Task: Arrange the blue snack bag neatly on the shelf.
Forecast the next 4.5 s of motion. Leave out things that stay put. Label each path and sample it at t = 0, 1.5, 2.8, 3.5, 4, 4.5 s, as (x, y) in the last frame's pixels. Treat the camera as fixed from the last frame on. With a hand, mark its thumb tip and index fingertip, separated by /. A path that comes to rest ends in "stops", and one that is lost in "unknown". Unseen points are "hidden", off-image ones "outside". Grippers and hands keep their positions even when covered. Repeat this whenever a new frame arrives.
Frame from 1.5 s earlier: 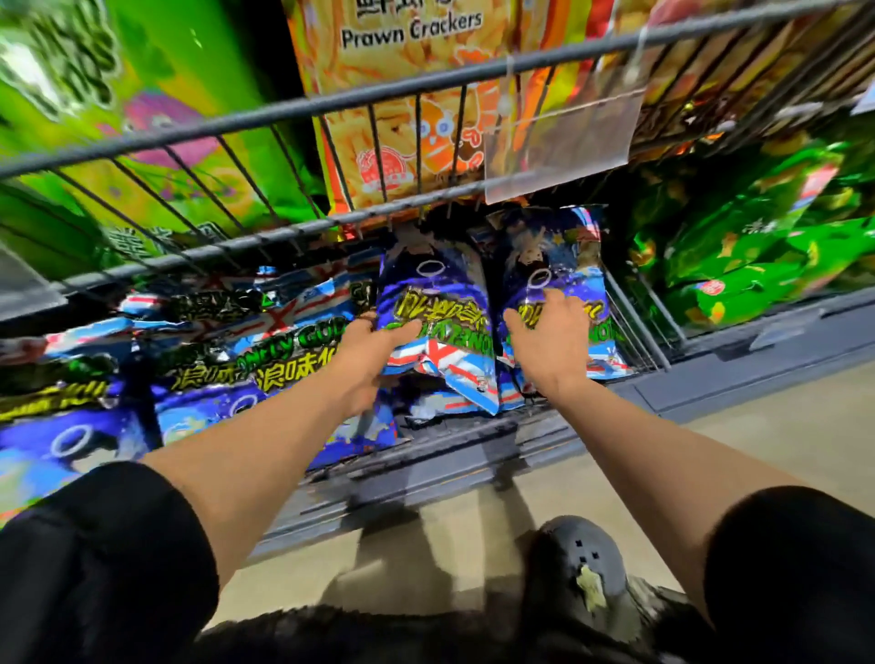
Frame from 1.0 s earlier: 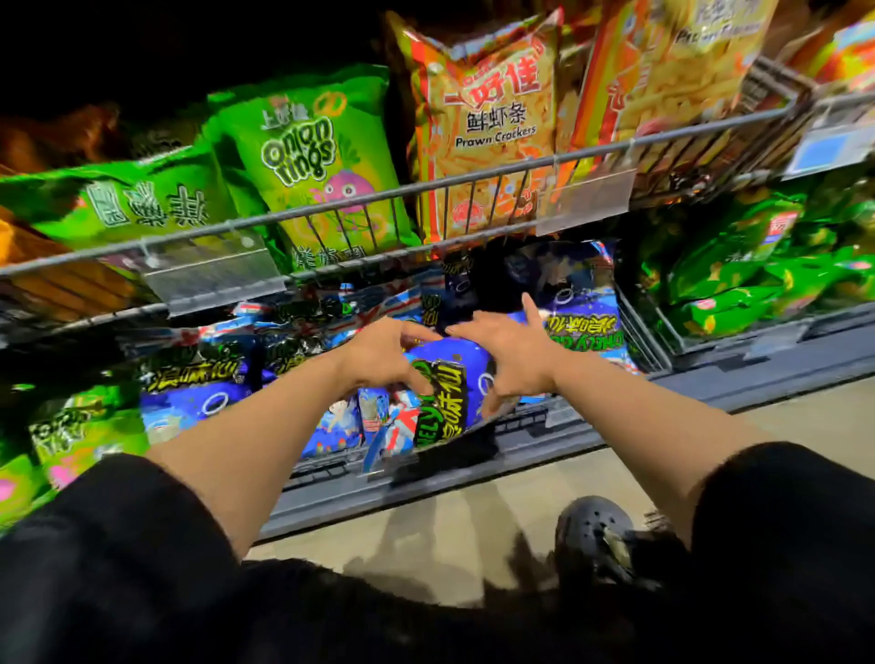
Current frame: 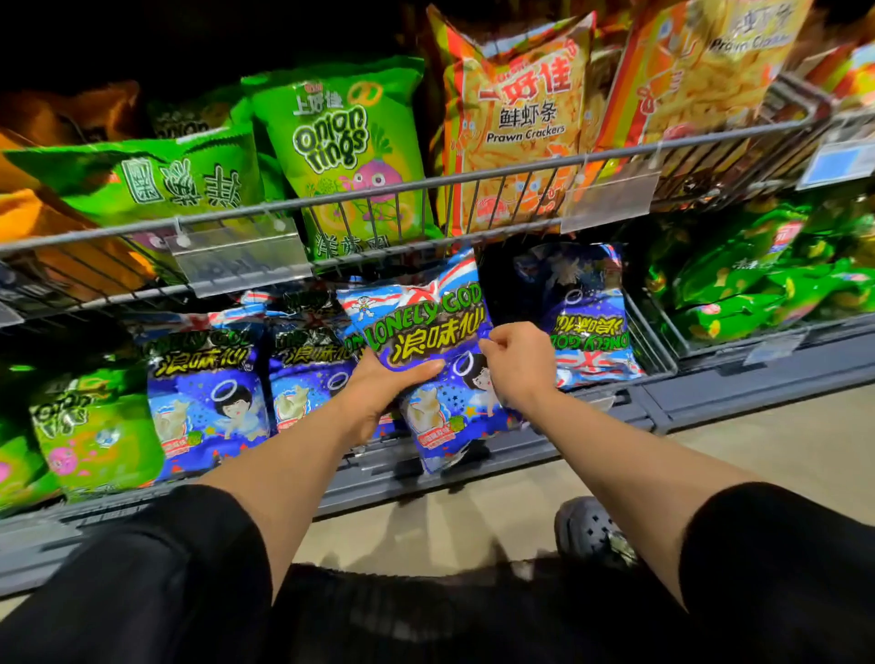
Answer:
blue Lonely God snack bag: (427, 356) (380, 339) (428, 417) (439, 417) (401, 393) (346, 383)
blue Lonely God snack bag: hidden (499, 363) (550, 397) (546, 397) (543, 360) (464, 369)
left hand: (437, 369)/(424, 349) (377, 331)/(362, 335) (439, 400)/(396, 387) (455, 396)/(406, 376) (407, 385)/(371, 358) (331, 364)/(290, 351)
right hand: (484, 342)/(501, 363) (481, 399)/(474, 359) (624, 385)/(622, 377) (575, 404)/(581, 406) (608, 349)/(586, 325) (481, 315)/(458, 323)

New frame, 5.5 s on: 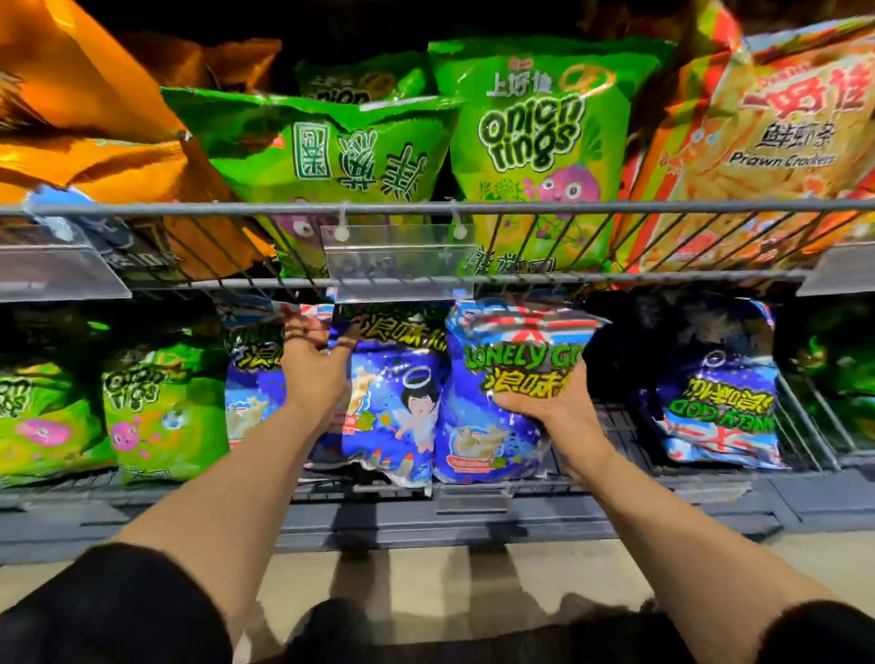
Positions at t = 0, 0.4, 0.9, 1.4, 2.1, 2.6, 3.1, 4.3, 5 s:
blue Lonely God snack bag: (509, 390) (508, 388) (491, 378) stops
blue Lonely God snack bag: (718, 383) (718, 383) (718, 383) (751, 378) (734, 390) (767, 450) (829, 462) (614, 364) (585, 367)
blue Lonely God snack bag: hidden hidden hidden hidden hidden (733, 337) (733, 337) (733, 337) (695, 339)
left hand: (349, 340)/(321, 338) (372, 356)/(330, 348) (560, 370)/(534, 331) (737, 421)/(683, 377) (738, 405)/(669, 388) (711, 464)/(758, 425) (779, 467)/(768, 350) (638, 359)/(581, 366) (600, 367)/(550, 373)
right hand: (494, 405)/(537, 357) (491, 354)/(560, 346) (578, 395)/(628, 366) (766, 423)/(795, 413) (747, 436)/(760, 405) (763, 499)/(770, 374) outside (715, 410)/(727, 380) (636, 352)/(649, 310)

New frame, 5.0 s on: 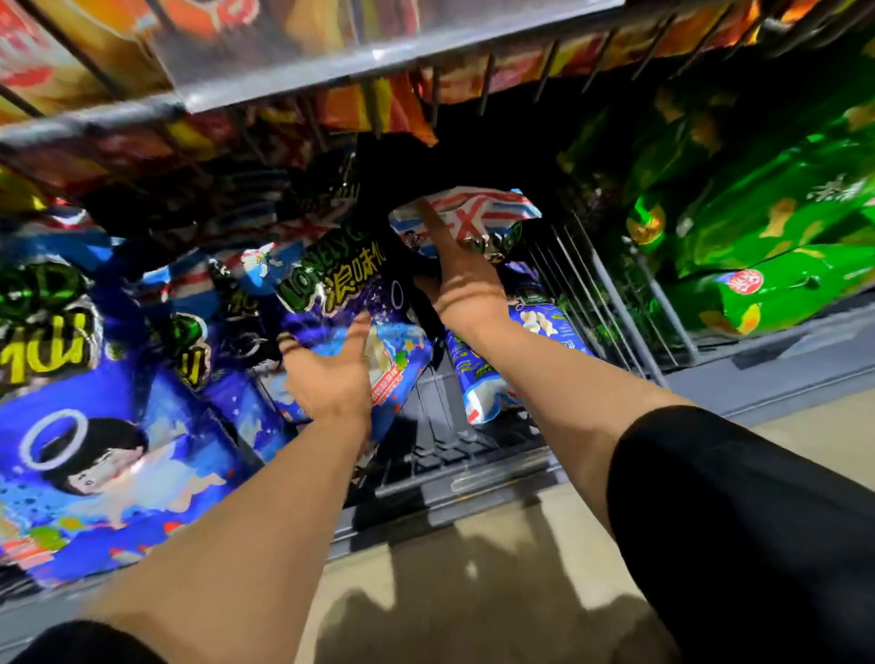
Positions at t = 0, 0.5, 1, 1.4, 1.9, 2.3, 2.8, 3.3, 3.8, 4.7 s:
blue Lonely God snack bag: (342, 315) (363, 300) (336, 367) (392, 442) (328, 461) (324, 414) (354, 396) (341, 406) (249, 482) outside
blue Lonely God snack bag: (468, 240) (510, 257) (774, 370) outside (522, 653) (523, 432) (536, 464) (545, 535) (512, 567) outside
left hand: (357, 311)/(301, 333) (365, 297)/(301, 301) (323, 396)/(281, 357) (348, 519)/(315, 453) (270, 432)/(284, 331) (228, 372)/(211, 299) (269, 352)/(252, 304) (347, 401)/(259, 321) (183, 519)/(13, 351) outside
right hand: (419, 273)/(425, 205) (527, 260)/(511, 247) (862, 129)/(870, 130) (764, 308)/(780, 305) (488, 340)/(492, 337) (514, 247)/(504, 232) (507, 340)/(513, 340) (503, 456)/(532, 409) (471, 441)/(534, 382) (54, 504)/(261, 430)

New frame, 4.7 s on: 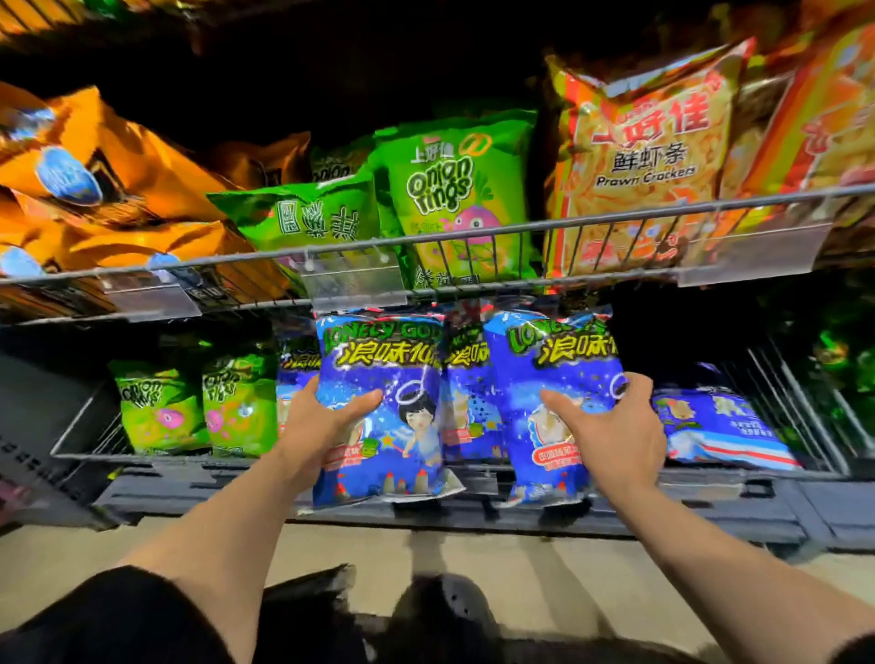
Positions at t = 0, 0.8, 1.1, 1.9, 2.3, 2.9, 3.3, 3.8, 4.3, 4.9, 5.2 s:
blue Lonely God snack bag: (383, 407) (407, 385) (403, 380) (397, 398) (385, 401) stops
blue Lonely God snack bag: (558, 404) (564, 385) (564, 383) (582, 414) (616, 406) (661, 392) (617, 359) (588, 365) (608, 376) (600, 368) (603, 385)
blue Lonely God snack bag: (718, 427) (718, 427) (718, 427) (718, 427) (718, 427) (718, 427) (707, 420) (710, 421) (727, 384) (712, 346) (690, 334)
left hand: (388, 401)/(364, 388) (414, 373)/(371, 348) (398, 363)/(353, 344) (430, 418)/(349, 378) (528, 397)/(485, 357) (690, 399)/(625, 334) (639, 371)/(581, 339) (598, 375)/(553, 339) (638, 374)/(576, 354) (615, 374)/(569, 354) (629, 384)/(589, 382)
right hand: (547, 393)/(611, 392) (550, 372)/(615, 372) (549, 370)/(607, 367) (587, 401)/(647, 399) (631, 392)/(694, 394) (743, 392)/(737, 406) (723, 455)/(719, 444) (726, 441)/(708, 431) (738, 349)/(738, 351) (709, 378)/(751, 384) (685, 381)/(690, 381)

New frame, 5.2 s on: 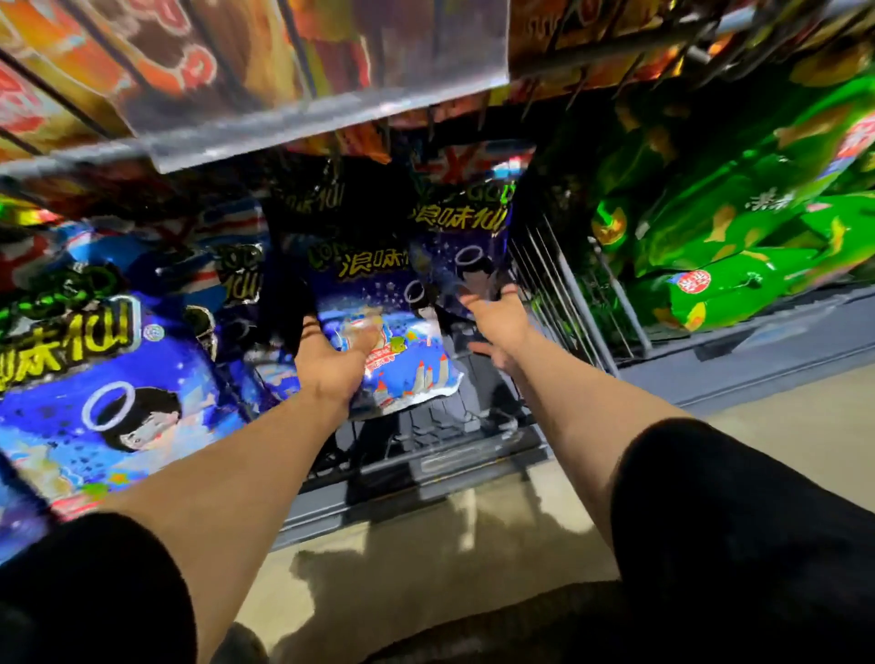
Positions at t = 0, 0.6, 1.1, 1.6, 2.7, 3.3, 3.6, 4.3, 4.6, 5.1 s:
blue Lonely God snack bag: outside outside outside outside outside outside outside outside (245, 447) (443, 276)
blue Lonely God snack bag: (376, 315) (378, 314) (402, 287) (445, 244) (459, 248) stops
blue Lonely God snack bag: (465, 226) (444, 200) (458, 189) (458, 189) hidden hidden hidden hidden hidden hidden
left hand: (387, 321)/(346, 322) (377, 326)/(347, 322) (407, 316)/(388, 309) (449, 312)/(407, 297) (185, 456)/(154, 418) outside outside outside (184, 583)/(35, 516) (437, 310)/(370, 257)
right hand: (464, 294)/(475, 289) (438, 277)/(438, 265) (421, 314)/(448, 304) (463, 303)/(507, 271) (214, 428)/(263, 390) (53, 639)/(44, 599) outside/(14, 614) outside (327, 422)/(321, 487) (486, 255)/(493, 271)

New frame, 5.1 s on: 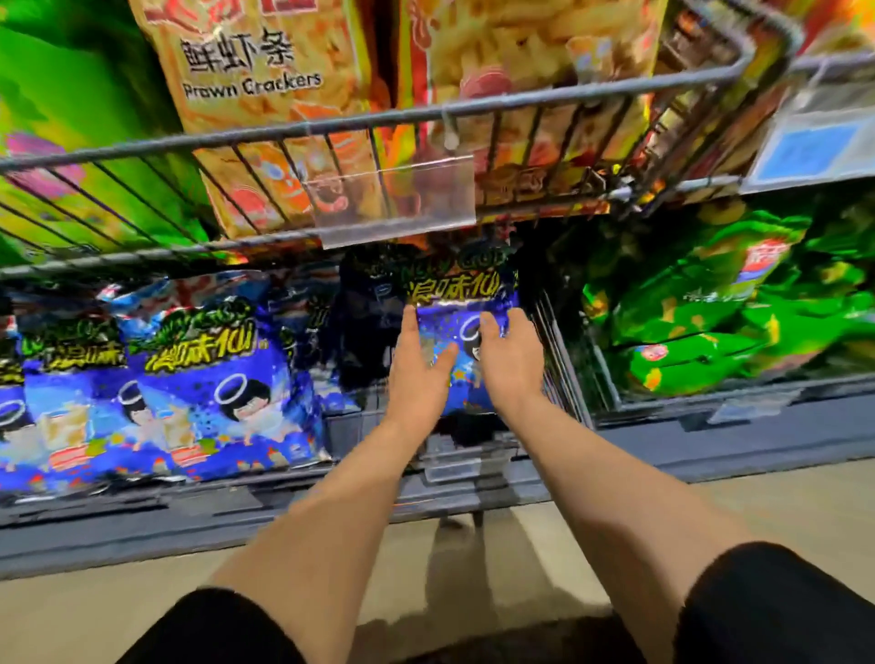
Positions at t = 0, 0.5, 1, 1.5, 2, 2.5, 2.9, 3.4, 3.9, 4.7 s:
blue Lonely God snack bag: (79, 390) (79, 390) (79, 390) (79, 390) (79, 390) (79, 390) (79, 390) (79, 390) (108, 386) (128, 386)
blue Lonely God snack bag: (219, 381) (219, 381) (219, 381) (214, 372) (244, 367) (404, 346) (394, 323) (393, 319) (363, 328) (363, 328)
blue Lonely God snack bag: (462, 329) (506, 343) (507, 346) (514, 353) stops
blue Lonely God snack bag: hidden hidden hidden hidden hidden (250, 384) (260, 377) (257, 377) (268, 384) (358, 364)
left hand: (450, 347)/(409, 306) (486, 380)/(461, 343) (451, 381)/(428, 351) (196, 435)/(125, 446) (148, 419)/(202, 410) (284, 410)/(251, 381) (305, 398)/(258, 342) (286, 403)/(249, 346) (135, 415)/(53, 423) (121, 395)/(85, 407)
right hand: (490, 313)/(497, 326) (498, 372)/(542, 325) (485, 374)/(527, 344) (215, 443)/(287, 374) (230, 430)/(289, 380) (386, 376)/(448, 362) (385, 346)/(422, 355) (399, 348)/(440, 351) (237, 385)/(309, 368) (387, 331)/(378, 353)

